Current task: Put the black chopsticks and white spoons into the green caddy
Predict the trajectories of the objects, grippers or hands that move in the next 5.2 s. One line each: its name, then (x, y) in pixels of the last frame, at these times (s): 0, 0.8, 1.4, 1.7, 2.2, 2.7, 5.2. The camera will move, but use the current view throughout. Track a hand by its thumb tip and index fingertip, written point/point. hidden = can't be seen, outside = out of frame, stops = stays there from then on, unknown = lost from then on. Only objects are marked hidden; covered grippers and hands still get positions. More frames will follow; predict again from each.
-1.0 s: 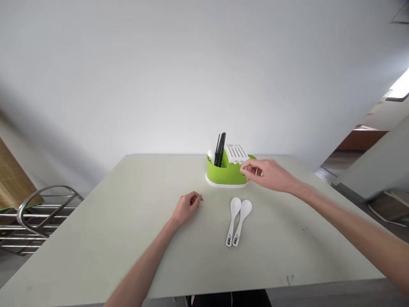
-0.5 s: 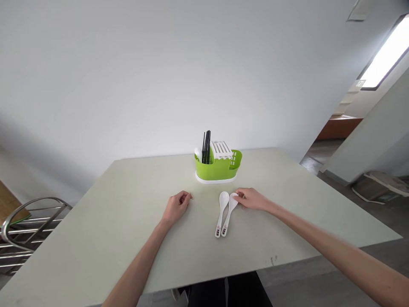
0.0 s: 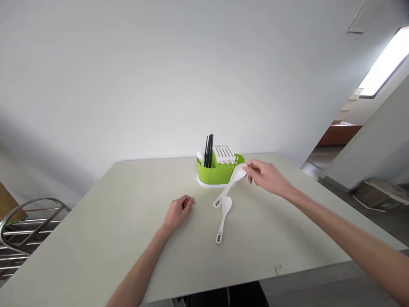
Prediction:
white plastic spoon: (231, 183) (201, 161) hidden hidden hidden hidden hidden
white plastic spoon: (224, 217) (224, 217) (224, 217) (224, 217) (213, 208) (208, 152) hidden
right hand: (244, 167)/(244, 174) (205, 153)/(206, 155) (203, 165)/(199, 160) (227, 194)/(225, 192) (218, 187)/(217, 191) (214, 138)/(212, 140) (224, 214)/(209, 178)

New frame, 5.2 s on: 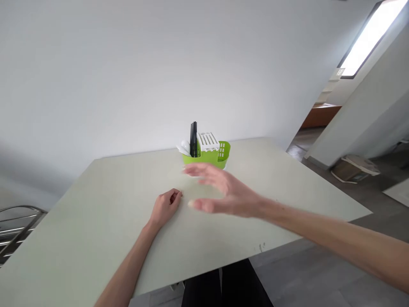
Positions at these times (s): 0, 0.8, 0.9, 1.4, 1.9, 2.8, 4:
green utensil caddy: (206, 159) (207, 163) (209, 161) (224, 157) (227, 156) stops
right hand: (197, 208)/(184, 170) (224, 173)/(219, 161) (226, 173)/(220, 161) (235, 171)/(231, 157) (228, 177)/(236, 167) (227, 180)/(232, 173) (255, 199)/(252, 188)

